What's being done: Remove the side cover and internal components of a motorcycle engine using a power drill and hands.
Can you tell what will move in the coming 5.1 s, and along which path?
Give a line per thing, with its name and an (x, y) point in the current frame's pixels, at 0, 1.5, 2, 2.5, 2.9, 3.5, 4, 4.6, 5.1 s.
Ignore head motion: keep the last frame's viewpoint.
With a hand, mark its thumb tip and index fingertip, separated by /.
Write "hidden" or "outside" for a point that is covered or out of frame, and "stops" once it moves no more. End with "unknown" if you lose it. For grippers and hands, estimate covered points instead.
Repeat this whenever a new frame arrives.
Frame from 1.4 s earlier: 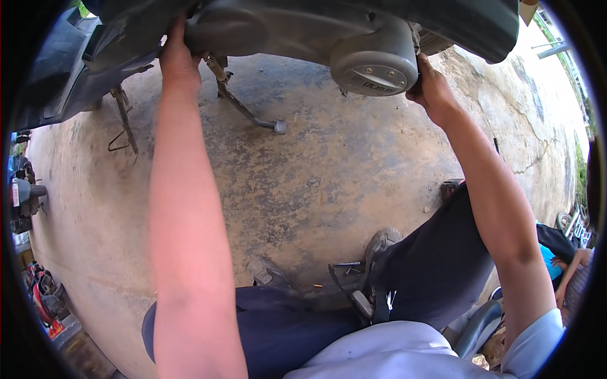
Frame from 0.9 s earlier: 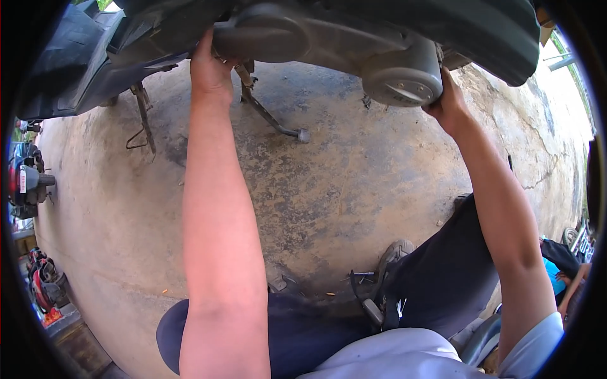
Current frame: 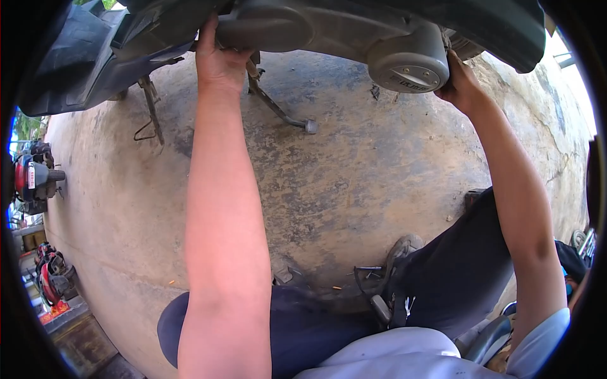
gray metal engine side cover: (332, 38) (318, 48) (331, 44) (343, 49) (358, 96) (272, 217) (199, 258) (190, 259) (170, 262)
left hand: (207, 17)/(216, 13) (196, 19)/(203, 12) (214, 13)/(214, 13) (208, 38)/(216, 33) (251, 93)/(259, 99) (197, 246)/(202, 237) (150, 270)/(162, 261) (205, 289)/(215, 279) (184, 281)/(188, 274)
right hand: (447, 52)/(429, 65) (440, 61)/(422, 81) (445, 53)/(430, 69) (447, 43)/(435, 59) (464, 90)/(445, 105) (355, 159)/(359, 165) (230, 249)/(242, 237) (227, 263)/(235, 251) (268, 214)/(276, 196)

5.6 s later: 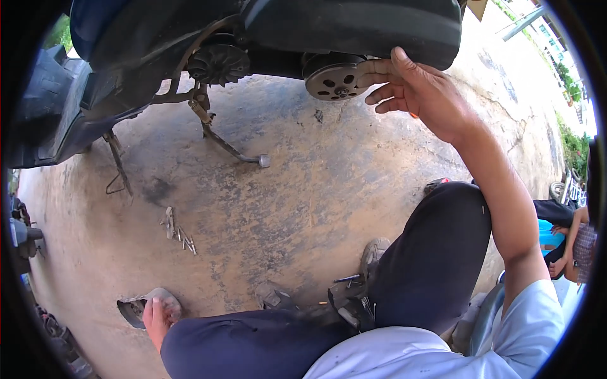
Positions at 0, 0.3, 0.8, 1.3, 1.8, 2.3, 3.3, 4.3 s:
left hand: (154, 303)/(160, 301) (176, 196)/(179, 190) (310, 26)/(303, 18) (318, 19)/(303, 9) (235, 84)/(236, 81) (194, 51)/(197, 62) (186, 97)/(191, 93) (174, 60)/(164, 56)
right hand: (388, 53)/(359, 71) (381, 49)/(349, 69) (379, 33)/(332, 55) (345, 20)/(307, 45) (262, 88)/(255, 98) (253, 126)/(261, 125) (273, 181)/(253, 137) (380, 288)/(380, 222)

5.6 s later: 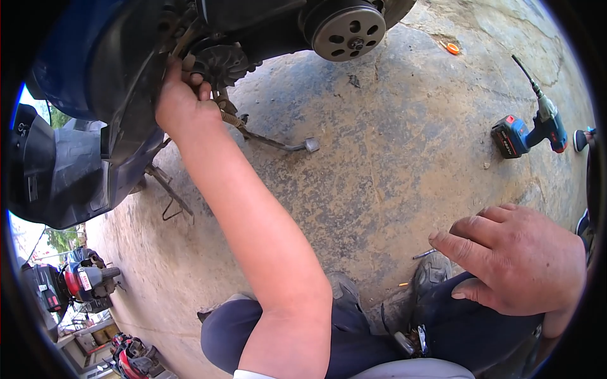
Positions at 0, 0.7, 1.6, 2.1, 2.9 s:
long socket extension bit: (525, 73) (525, 73) (525, 73) (516, 58) (454, 232)
left hand: (172, 63)/(179, 60) (176, 43)/(173, 49) (246, 93)/(239, 87) (342, 135)/(341, 130) (392, 167)/(392, 162)
right hand: (467, 296)/(448, 240) (462, 288)/(443, 232) (558, 133)/(558, 114) (525, 77)/(528, 73) (465, 241)/(466, 227)

